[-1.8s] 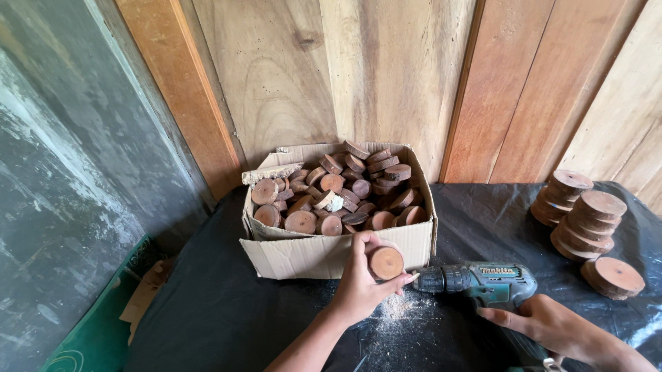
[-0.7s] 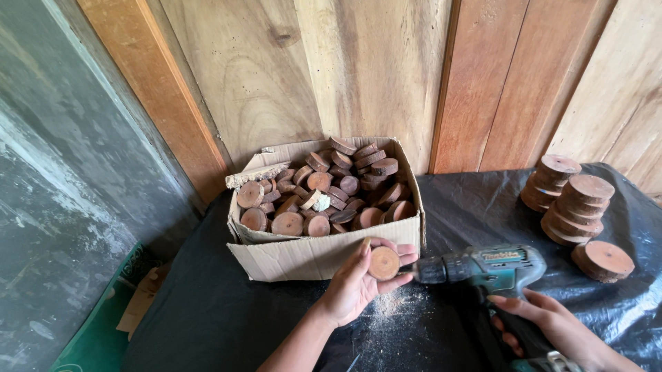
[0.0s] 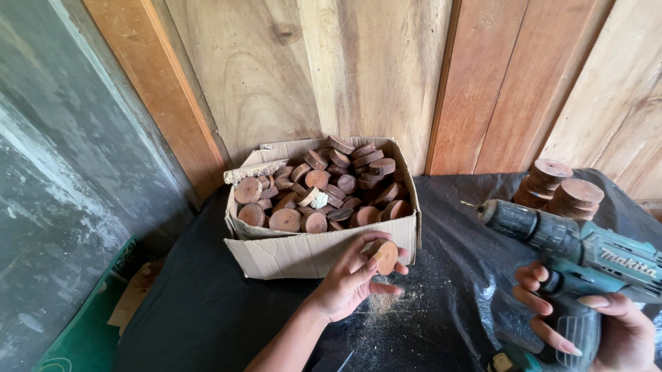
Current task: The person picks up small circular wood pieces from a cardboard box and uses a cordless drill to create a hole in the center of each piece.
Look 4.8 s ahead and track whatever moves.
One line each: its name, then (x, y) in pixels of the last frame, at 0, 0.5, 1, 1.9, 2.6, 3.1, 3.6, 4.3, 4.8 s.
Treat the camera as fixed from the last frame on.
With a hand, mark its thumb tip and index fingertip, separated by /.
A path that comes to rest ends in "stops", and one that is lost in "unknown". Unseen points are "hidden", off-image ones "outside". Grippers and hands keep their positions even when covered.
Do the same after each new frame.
teal Makita cordless drill: (582, 277) (520, 281) (496, 273) (493, 275) stops
left hand: (378, 266)/(389, 241) (367, 250)/(389, 243) (372, 251)/(393, 237) (374, 254)/(394, 241) (376, 254)/(396, 247) (379, 259)/(394, 247) (370, 260)/(395, 254) (377, 257)/(397, 255) (367, 254)/(401, 254)
right hand: (593, 298)/(546, 277) (513, 308)/(473, 292) (496, 286)/(466, 289) (494, 288)/(468, 291) (497, 290)/(469, 292) (496, 291)/(469, 292) (492, 291)/(468, 296) (490, 300)/(465, 297) (490, 299)/(466, 296)

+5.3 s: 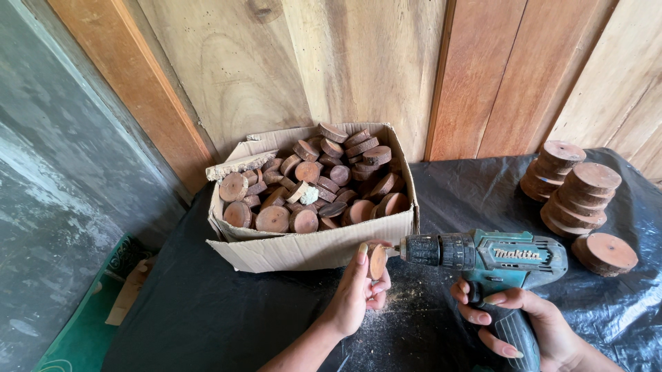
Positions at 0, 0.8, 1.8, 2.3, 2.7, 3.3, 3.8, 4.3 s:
left hand: (361, 255)/(397, 252) (367, 256)/(385, 261) (367, 257)/(383, 263) (366, 258)/(384, 265) (365, 256)/(381, 267) (372, 264)/(383, 268) (373, 266)/(382, 269) (377, 267)/(383, 268)
right hand: (492, 301)/(467, 296) (487, 293)/(465, 294) (484, 295)/(463, 294) (482, 290)/(460, 292) (483, 298)/(458, 292) (486, 301)/(463, 296) stops

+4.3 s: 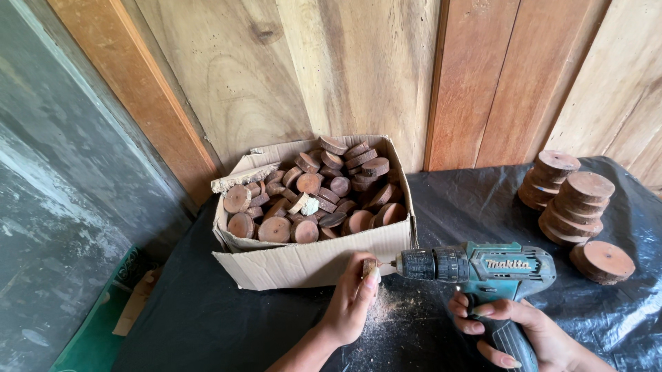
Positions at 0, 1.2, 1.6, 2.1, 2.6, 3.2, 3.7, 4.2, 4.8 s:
left hand: (375, 276)/(381, 278) (382, 281)/(386, 277) (383, 283)/(387, 278) (386, 286)/(387, 276) stops

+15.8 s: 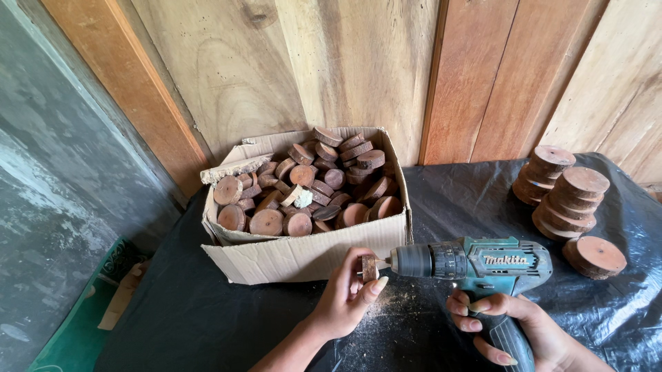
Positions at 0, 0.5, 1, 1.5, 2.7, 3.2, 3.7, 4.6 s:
small round wood slice: (369, 268) (375, 272) (373, 270) (371, 268) (373, 270) (373, 269) (364, 265) (330, 259)
left hand: (383, 282)/(380, 268) (390, 287)/(386, 275) (386, 284)/(383, 274) (384, 282)/(382, 271) (387, 286)/(385, 274) (385, 283)/(385, 271) (369, 273)/(376, 271) (305, 249)/(347, 258)

